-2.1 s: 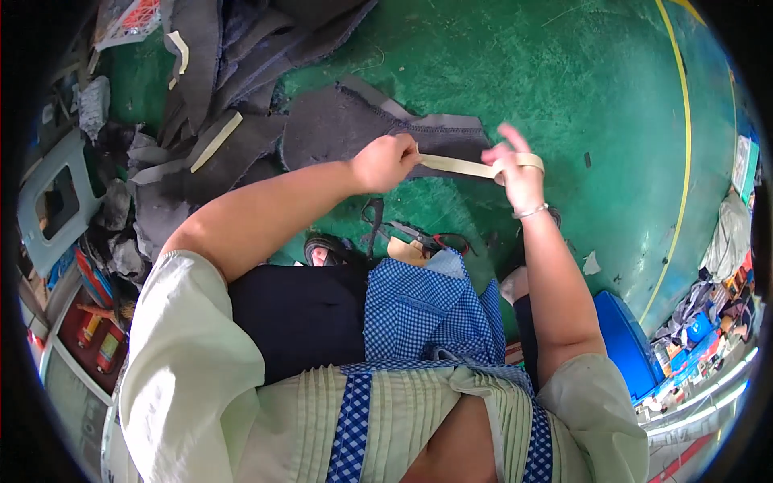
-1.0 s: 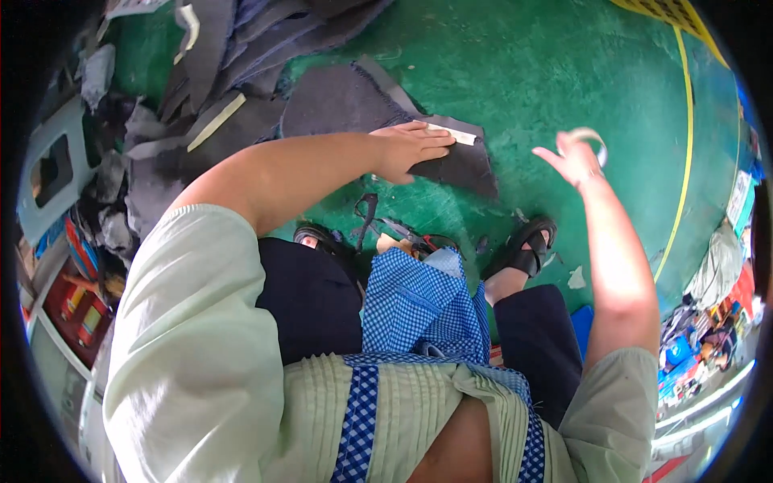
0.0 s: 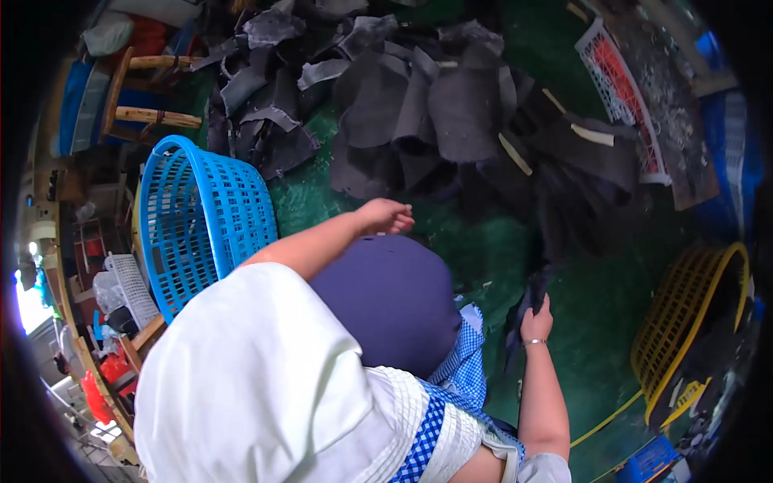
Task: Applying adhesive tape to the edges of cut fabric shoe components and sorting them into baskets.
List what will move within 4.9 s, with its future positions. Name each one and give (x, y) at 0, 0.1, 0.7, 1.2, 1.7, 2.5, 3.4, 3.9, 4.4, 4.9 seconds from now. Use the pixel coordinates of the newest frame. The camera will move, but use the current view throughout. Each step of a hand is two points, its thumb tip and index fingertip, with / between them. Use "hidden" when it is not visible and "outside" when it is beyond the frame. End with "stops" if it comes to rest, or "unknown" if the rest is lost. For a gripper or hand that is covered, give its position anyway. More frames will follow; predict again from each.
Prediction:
dark grey fabric shoe piece: (533, 296) (545, 281) (422, 51) (421, 71) (373, 51) (444, 87) hidden hidden hidden hidden
large stack of dark fabric pieces: (417, 123) (417, 123) (417, 123) (401, 139) (370, 126) (415, 131) (717, 214) (711, 349) (718, 331) (718, 331)
left hand: (407, 208)/(409, 217) (417, 213)/(418, 222) (379, 163)/(392, 167) (388, 156)/(412, 158) (385, 126)/(409, 123) (369, 143)/(404, 136) (644, 182)/(674, 222) (639, 369)/(644, 358) (544, 222)/(535, 207) (435, 127)/(420, 143)
right hand: (531, 307)/(543, 290) (546, 299)/(556, 275) (455, 141)/(470, 67) (419, 189)/(424, 124) (392, 142)/(357, 74) (399, 151)/(435, 116) unknown

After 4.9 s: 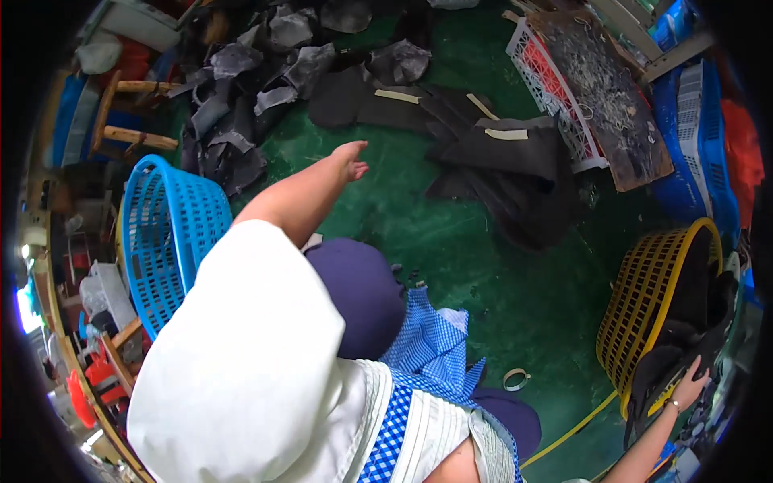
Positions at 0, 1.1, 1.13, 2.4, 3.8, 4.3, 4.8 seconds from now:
taped dark grey fabric piece: (372, 103) (593, 217) (595, 233) (436, 284) (682, 431) (632, 413) (666, 443)
small bundle of taped dark fabric pieces: (507, 169) (507, 169) (511, 167) (477, 194) hidden (714, 367) (717, 365)
left hand: (365, 142)/(356, 158) (514, 122)/(509, 111) (517, 120)/(510, 102) (471, 211)/(470, 238) unknown
right hand: (695, 358)/(704, 363) (566, 229)/(581, 225) (573, 248)/(586, 242) (494, 280)/(475, 264) unknown

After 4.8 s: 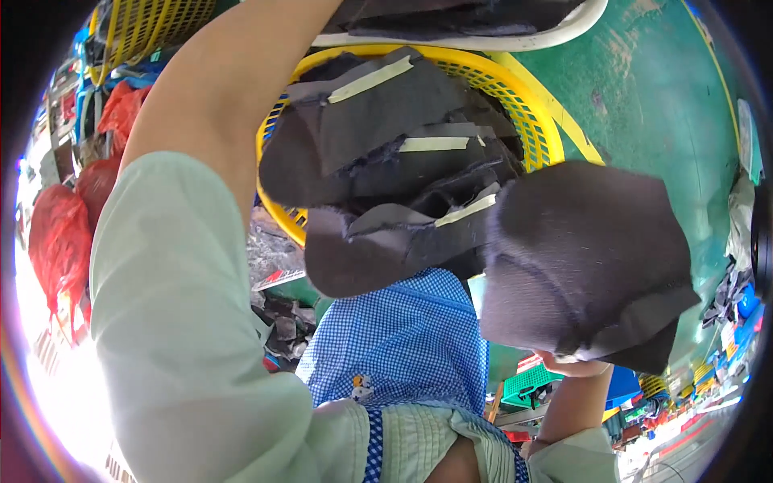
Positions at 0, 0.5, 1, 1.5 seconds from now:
taped dark grey fabric piece: (582, 263) (442, 238) (438, 181) (416, 181)
left hand: outside (389, 219)/(383, 144) (375, 173)/(373, 109) (346, 156)/(338, 97)
right hand: (539, 348)/(549, 289) (407, 175)/(419, 107) (441, 219)/(464, 169) (471, 289)/(495, 274)

